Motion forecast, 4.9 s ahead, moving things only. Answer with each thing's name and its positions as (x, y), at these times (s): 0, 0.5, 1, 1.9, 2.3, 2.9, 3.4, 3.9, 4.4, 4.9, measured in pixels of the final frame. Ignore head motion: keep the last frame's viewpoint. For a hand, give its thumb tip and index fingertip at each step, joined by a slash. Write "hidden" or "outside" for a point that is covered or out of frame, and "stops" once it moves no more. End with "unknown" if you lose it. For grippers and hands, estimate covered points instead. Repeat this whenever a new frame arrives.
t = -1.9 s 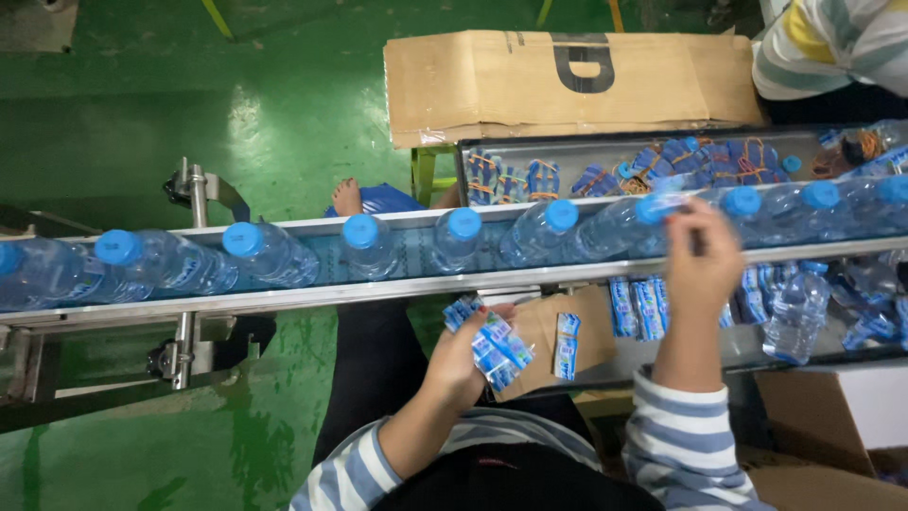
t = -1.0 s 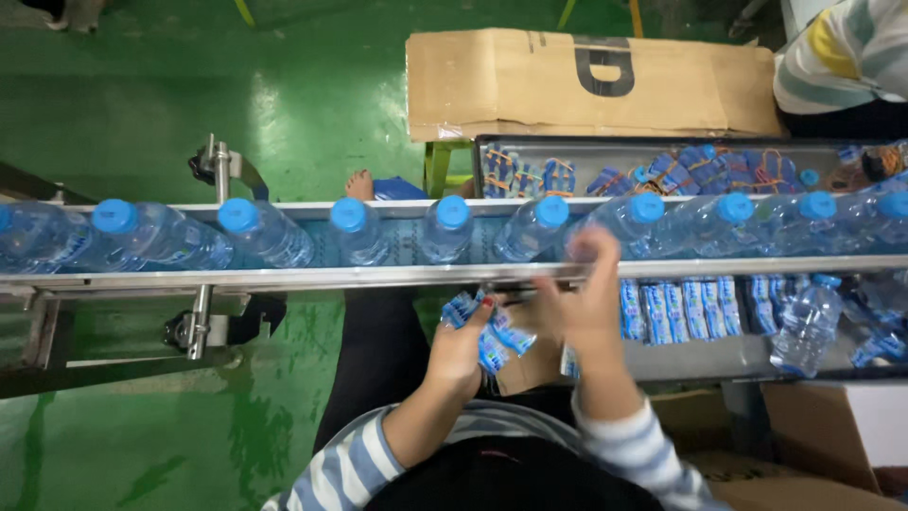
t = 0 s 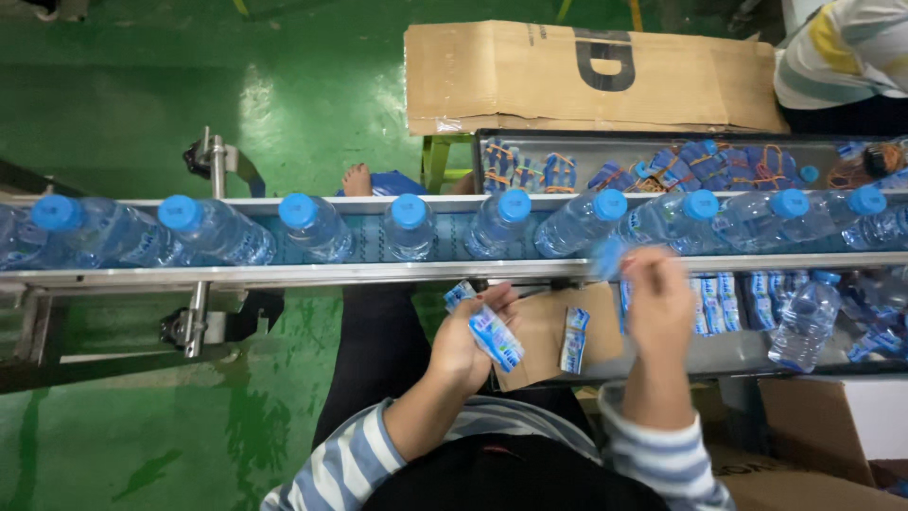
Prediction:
bunch of blue label sleeves: (490, 332) (486, 334) (486, 349) (492, 347) (531, 341) (483, 336) (467, 333) (458, 353) (474, 354) (492, 350)
small stack of blue label sleeves: (659, 306) (658, 304) (657, 303) (657, 296) (643, 316) hidden hidden hidden hidden hidden
blue label sleeve: (613, 258) (575, 238) (607, 237) hidden hidden hidden hidden hidden hidden hidden
blue label sleeve: hidden hidden hidden hidden hidden hidden (501, 364) (498, 414) (610, 356) (619, 282)
left hand: (488, 297)/(506, 286) (479, 300)/(496, 293) (493, 322)/(501, 312) (500, 319)/(508, 311) (541, 305)/(547, 314) (498, 304)/(497, 312) (486, 311)/(486, 307) (484, 330)/(475, 326) (478, 320)/(485, 324) (493, 316)/(509, 306)
right hand: (618, 259)/(616, 272) (527, 252)/(590, 198) (636, 315)/(648, 313) (657, 309)/(669, 295) (664, 326)/(666, 311) (503, 338)/(527, 298) (491, 348)/(501, 312) (492, 360)/(493, 347) (599, 302)/(599, 294) (563, 225)/(625, 183)

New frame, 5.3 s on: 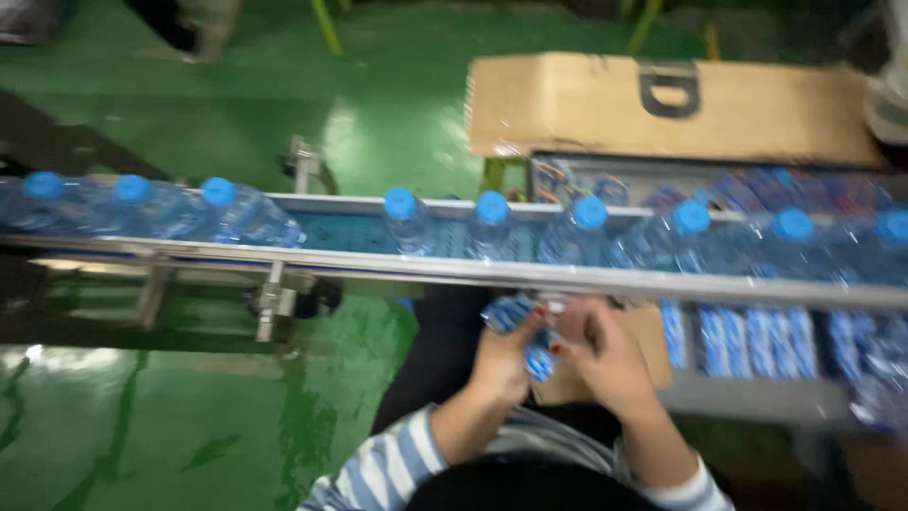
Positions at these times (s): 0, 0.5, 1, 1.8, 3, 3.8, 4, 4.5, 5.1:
bunch of blue label sleeves: (521, 335) (515, 335) (522, 332) (504, 336) (485, 334) (460, 330) (485, 342) (490, 337) (472, 340)
blue label sleeve: hidden (540, 352) (645, 240) hidden hidden hidden hidden hidden hidden
blue label sleeve: hidden hidden hidden (536, 345) (604, 238) hidden hidden hidden hidden
blue label sleeve: hidden hidden hidden hidden hidden (483, 337) (575, 296) (543, 240) hidden
left hand: (545, 312)/(540, 308) (537, 319)/(536, 313) (519, 303)/(535, 297) (520, 323)/(518, 323) (482, 300)/(499, 299) (468, 306)/(472, 302) (480, 306)/(497, 304) (483, 304)/(494, 299) (484, 313)/(478, 313)
right hand: (561, 341)/(569, 322) (552, 346)/(555, 336) (638, 240)/(671, 250) (555, 342)/(552, 343) (596, 251)/(594, 254) (487, 326)/(489, 318) (597, 353)/(596, 304) (520, 250)/(576, 195) (503, 337)/(503, 331)

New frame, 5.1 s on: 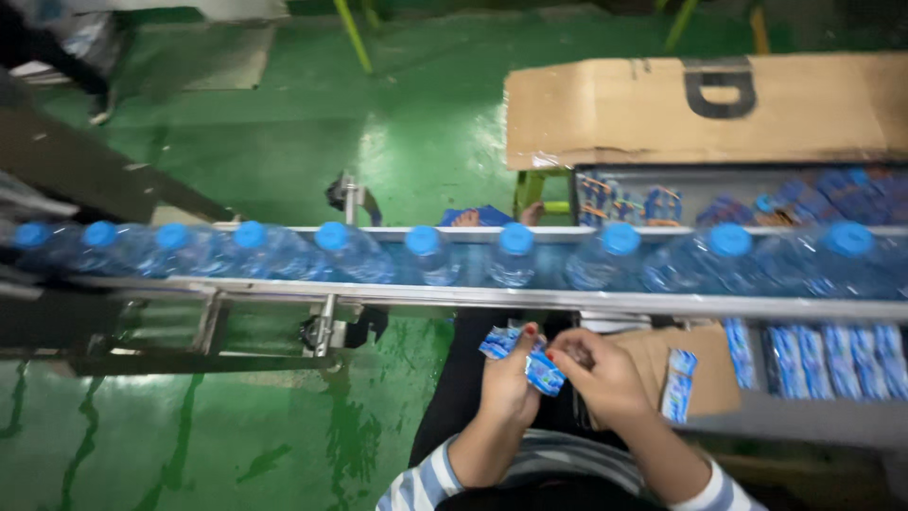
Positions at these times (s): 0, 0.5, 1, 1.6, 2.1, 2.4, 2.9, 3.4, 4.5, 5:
bunch of blue label sleeves: (522, 358) (521, 353) (495, 354) (526, 363) (525, 367) (528, 364) (543, 381) (548, 371) stops
blue label sleeve: (545, 368) (547, 255) (481, 268) (437, 263) (437, 263) (437, 263) hidden hidden hidden hidden
blue label sleeve: hidden hidden hidden (701, 281) (622, 254) (565, 263) (565, 263) (565, 263) hidden hidden
blue label sleeve: hidden hidden hidden hidden hidden hidden (584, 357) (723, 251) hidden hidden
blue label sleeve: hidden hidden hidden hidden hidden hidden hidden (571, 360) (662, 235) (583, 256)
left hand: (533, 329)/(526, 330) (512, 319)/(525, 309) (484, 320)/(491, 311) (517, 323)/(530, 330) (521, 325)/(534, 332) (520, 326)/(536, 325) (551, 338)/(549, 361) (552, 333)/(564, 336) (549, 336)/(571, 335) (547, 335)/(563, 335)
right hand: (555, 355)/(555, 349) (529, 257)/(557, 255) (463, 278)/(501, 199) (716, 310)/(708, 298) (583, 259)/(633, 242) (544, 313)/(600, 252) (607, 349)/(600, 344) (693, 257)/(763, 242) (661, 238)/(684, 255) (559, 261)/(607, 208)

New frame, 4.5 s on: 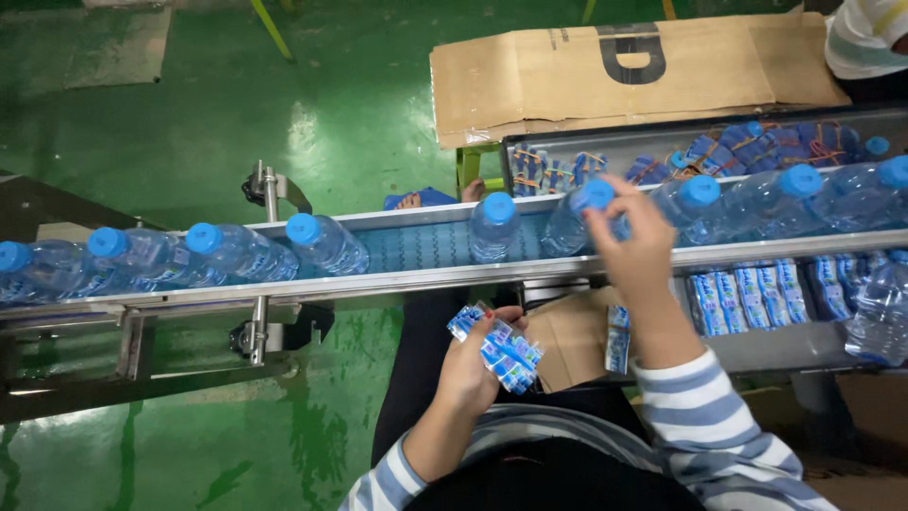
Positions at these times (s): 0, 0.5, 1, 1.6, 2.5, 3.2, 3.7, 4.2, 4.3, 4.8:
bunch of blue label sleeves: (501, 348) (494, 349) (479, 344) (488, 350) (461, 337) (478, 343) (466, 336) (491, 349) stops
blue label sleeve: (589, 203) (518, 231) (460, 246) (460, 246) hidden hidden hidden hidden hidden hidden
blue label sleeve: hidden hidden (513, 355) (566, 211) hidden hidden hidden hidden hidden hidden
blue label sleeve: hidden hidden hidden (508, 340) (499, 336) (541, 223) (477, 242) hidden hidden hidden
blue label sleeve: hidden hidden hidden hidden hidden hidden (496, 345) (628, 175) (583, 207) (512, 231)
left hand: (493, 314)/(514, 310) (491, 313)/(507, 311) (500, 316)/(494, 323) (489, 324)/(495, 316) (486, 314)/(476, 296) (468, 306)/(484, 302) (483, 311)/(481, 315) (479, 314)/(507, 311) (485, 317)/(507, 311) (483, 313)/(496, 308)
right hand: (586, 206)/(607, 220) (494, 239)/(533, 181) (516, 349)/(518, 340) (551, 215)/(578, 222) (499, 323)/(497, 316) (514, 230)/(571, 175) (495, 338)/(499, 322) (634, 197)/(637, 206) (572, 213)/(600, 223) (486, 242)/(540, 165)

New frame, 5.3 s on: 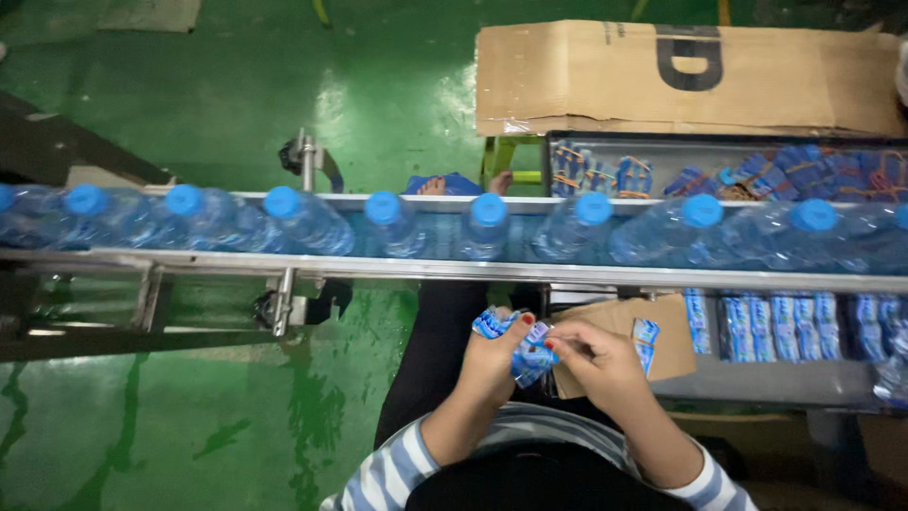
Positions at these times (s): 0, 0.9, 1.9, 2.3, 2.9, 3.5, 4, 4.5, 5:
bunch of blue label sleeves: (511, 345) (498, 342) (517, 346) (514, 346) (491, 343) (467, 333) (472, 330) (459, 331) (516, 355)
blue label sleeve: (536, 345) (545, 231) hidden hidden hidden hidden hidden hidden hidden
blue label sleeve: hidden (532, 330) (614, 220) (555, 209) (472, 227) (406, 234) (406, 234) hidden hidden
blue label sleeve: hidden hidden hidden hidden hidden (495, 306) (515, 218) (448, 240) hidden
blue label sleeve: hidden hidden hidden hidden hidden hidden hidden (475, 337) (748, 274)
left hand: (537, 314)/(521, 331) (508, 306)/(513, 312) (514, 309)/(530, 312) (510, 308)/(525, 309) (486, 303)/(501, 301) (472, 298)/(475, 299) (460, 297)/(477, 290) (465, 303)/(469, 297) (515, 329)/(534, 317)
right hand: (548, 340)/(544, 329) (535, 250)/(595, 182) (607, 227)/(640, 188) (552, 230)/(577, 173) (454, 239)/(476, 163) (512, 308)/(508, 308) (493, 235)/(539, 201) (471, 335)/(486, 297) (806, 318)/(780, 301)

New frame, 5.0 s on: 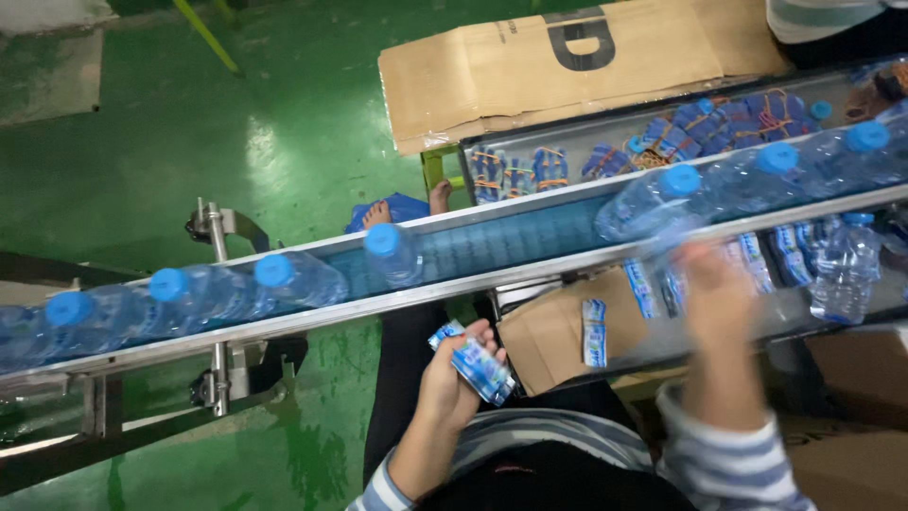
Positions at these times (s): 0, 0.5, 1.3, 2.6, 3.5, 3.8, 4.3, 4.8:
bunch of blue label sleeves: (475, 365) (486, 358) (524, 352) (517, 347) (500, 344) (511, 351) (518, 355) (527, 349)
blue label sleeve: (667, 236) (677, 185) hidden hidden hidden hidden hidden hidden
blue label sleeve: hidden hidden hidden hidden (526, 345) (539, 334) (900, 143) (766, 165)
left hand: (468, 340)/(485, 323) (479, 328)/(491, 322) (520, 310)/(528, 318) (507, 311)/(529, 308) (522, 318)/(510, 327) (525, 318)/(522, 322) (515, 327)/(534, 320) (521, 321)/(543, 312)
right hand: (724, 265)/(699, 254) (638, 199)/(717, 159) (759, 226)/(740, 232) (876, 177)/(853, 200) (530, 353)/(533, 345) (554, 329)/(549, 330) (882, 157)/(874, 175) (736, 157)/(801, 147)

